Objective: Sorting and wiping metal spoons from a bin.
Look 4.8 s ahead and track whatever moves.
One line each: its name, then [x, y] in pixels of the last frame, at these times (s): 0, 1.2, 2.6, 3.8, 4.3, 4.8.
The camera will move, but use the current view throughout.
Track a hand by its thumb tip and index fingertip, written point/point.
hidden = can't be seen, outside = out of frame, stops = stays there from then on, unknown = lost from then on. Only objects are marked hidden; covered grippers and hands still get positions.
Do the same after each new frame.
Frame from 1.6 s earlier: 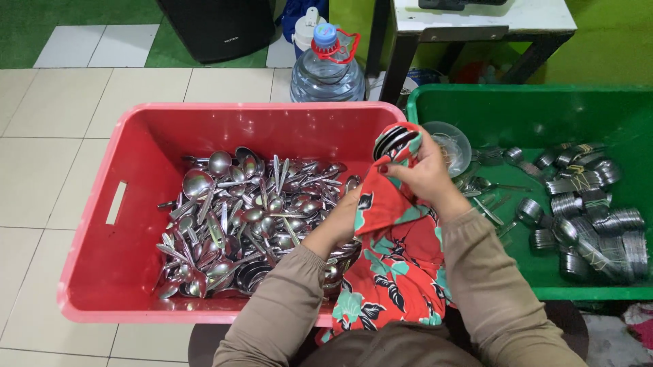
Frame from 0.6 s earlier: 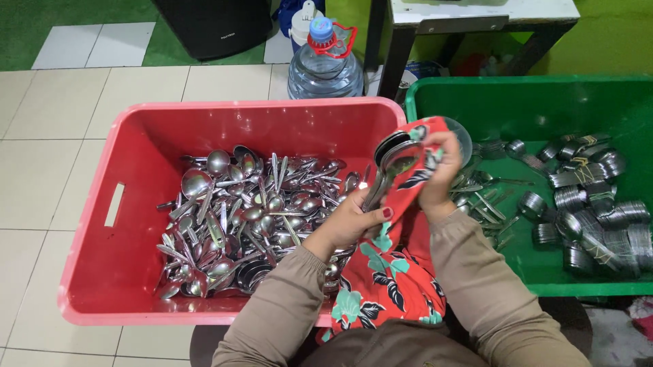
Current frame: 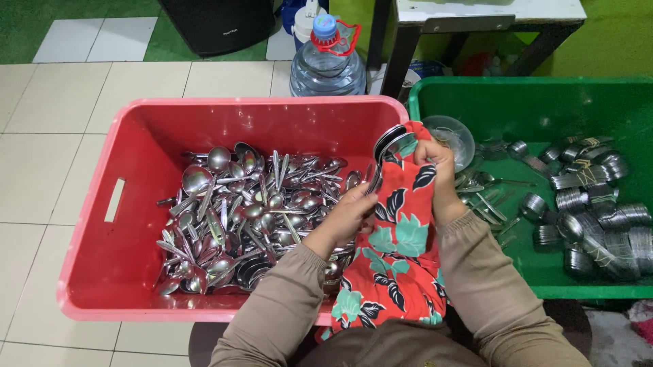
bunch of metal spoons: [379, 163] [369, 155] [352, 152] [340, 149] [342, 150] [366, 155]
metal spoon: hidden hidden [389, 165] [434, 135] [489, 154] hidden
left hand: [379, 194]/[384, 193] [380, 186]/[379, 185] [373, 181]/[371, 185] [372, 181]/[361, 183] [350, 174]/[362, 174] [377, 184]/[382, 183]
right hand: [400, 169]/[422, 171] [431, 140]/[424, 132] [418, 143]/[402, 137] [409, 157]/[403, 154] [429, 138]/[428, 133] [404, 151]/[418, 119]

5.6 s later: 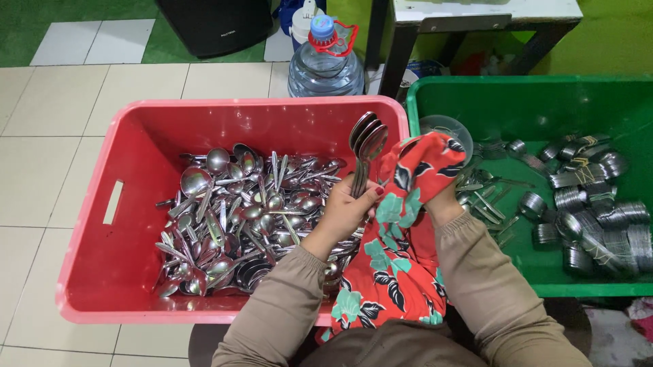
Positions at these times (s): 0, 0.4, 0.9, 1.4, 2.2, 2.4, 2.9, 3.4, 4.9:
bunch of metal spoons: [363, 155] [359, 154] [348, 153] [342, 151] [336, 151] [336, 148] [360, 148] [365, 154] [359, 151]
metal spoon: hidden hidden [399, 146] [400, 148] [430, 136] [448, 127] hidden hidden hidden
metal spoon: hidden hidden hidden hidden hidden hidden hidden [398, 150] [393, 166]
left hand: [380, 187]/[379, 190] [379, 184]/[378, 187] [373, 181]/[371, 183] [364, 179]/[365, 181] [365, 177]/[358, 181] [354, 173]/[357, 177] [362, 172]/[373, 170] [373, 187]/[376, 184] [375, 184]/[372, 185]
right hand: [433, 142]/[402, 148] [440, 139]/[399, 146] [416, 146]/[394, 158] [419, 146]/[396, 154] [430, 141]/[405, 142] [429, 143]/[407, 145] [427, 149]/[411, 151] [427, 150]/[413, 154] [422, 143]/[421, 137]

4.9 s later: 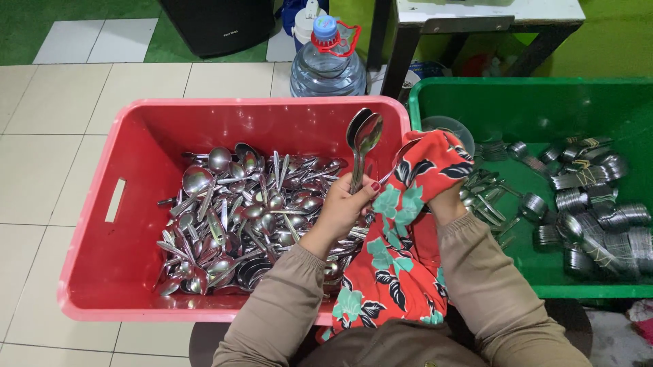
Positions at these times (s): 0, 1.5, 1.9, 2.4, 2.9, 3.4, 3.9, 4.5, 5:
bunch of metal spoons: [360, 151] [347, 151] [341, 151] [336, 150] [349, 151] [363, 156] [369, 157] [345, 157] [337, 157]
metal spoon: [394, 166] [423, 143] [423, 142] [424, 124] hidden hidden hidden hidden hidden
left hand: [375, 184]/[373, 185] [374, 181]/[371, 181] [374, 181]/[369, 181] [370, 177]/[362, 179] [354, 176]/[371, 171] [375, 186]/[381, 183] [380, 190]/[383, 189] [370, 184]/[368, 183] [365, 184]/[362, 182]
right hand: [423, 143]/[422, 138] [415, 157]/[406, 162] [440, 174]/[430, 175] [425, 146]/[413, 143] [423, 139]/[414, 129] [404, 151]/[405, 144] [412, 140]/[408, 137] [409, 151]/[400, 153] [402, 162]/[390, 164]

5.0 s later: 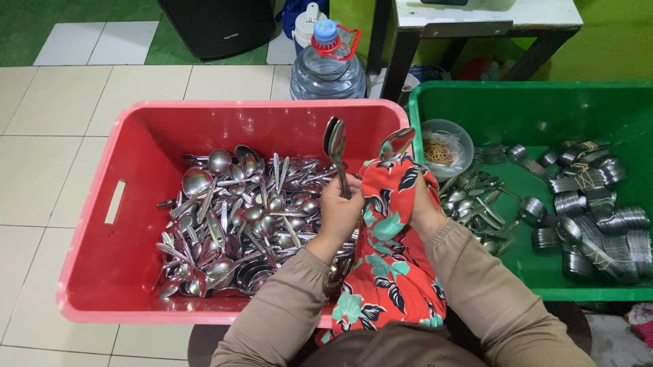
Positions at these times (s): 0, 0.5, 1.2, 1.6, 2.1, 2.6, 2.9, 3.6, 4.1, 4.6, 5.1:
red floral cloth: [392, 245] [402, 235] [392, 245] [404, 232] [398, 233] [400, 236] [399, 232] [402, 231] [398, 232] [393, 242] [400, 234]
bunch of metal spoons: [338, 158] [347, 157] [337, 152] [345, 153] [369, 152] [373, 162] [368, 157] [363, 157] [354, 158] [344, 154] [343, 152]
metal spoon: [390, 155] [427, 145] [439, 133] hidden hidden hidden hidden hidden hidden hidden hidden
metal spoon: hidden hidden hidden hidden [386, 161] [404, 148] [417, 138] [402, 147] [393, 153] [394, 149] [419, 144]
left hand: [366, 185]/[363, 183] [374, 187]/[372, 187] [369, 180]/[361, 181] [345, 171]/[369, 178] [371, 179]/[383, 185] [382, 189]/[381, 198] [378, 185]/[379, 197] [374, 182]/[375, 194] [369, 181]/[369, 193] [357, 182]/[360, 190] [369, 177]/[367, 185]
right hand: [402, 164]/[390, 165] [412, 150]/[396, 152] [406, 156]/[383, 160] [412, 158]/[391, 159] [436, 178]/[419, 175] [426, 148]/[407, 142] [430, 140]/[412, 133] [436, 134]/[423, 135] [430, 136]/[419, 134] [443, 167]/[433, 163] [438, 176]/[429, 170]

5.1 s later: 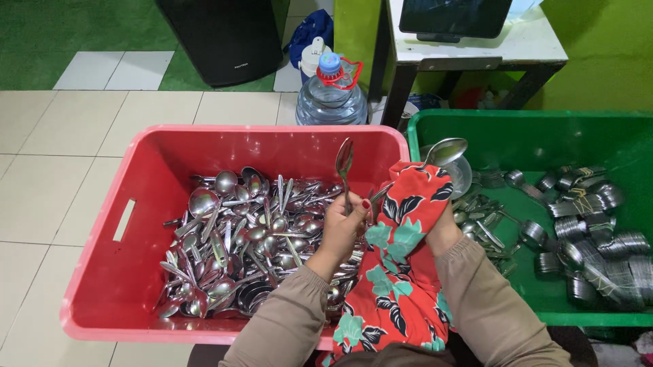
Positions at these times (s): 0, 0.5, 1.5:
bunch of metal spoons: [345, 175] [343, 175] [374, 197]
metal spoon: [418, 169] [450, 156] hidden
left hand: [370, 200]/[367, 208] [361, 196]/[363, 203] [379, 218]/[383, 233]
right hand: [437, 200]/[428, 194] [427, 196]/[417, 187] [409, 174]/[394, 170]

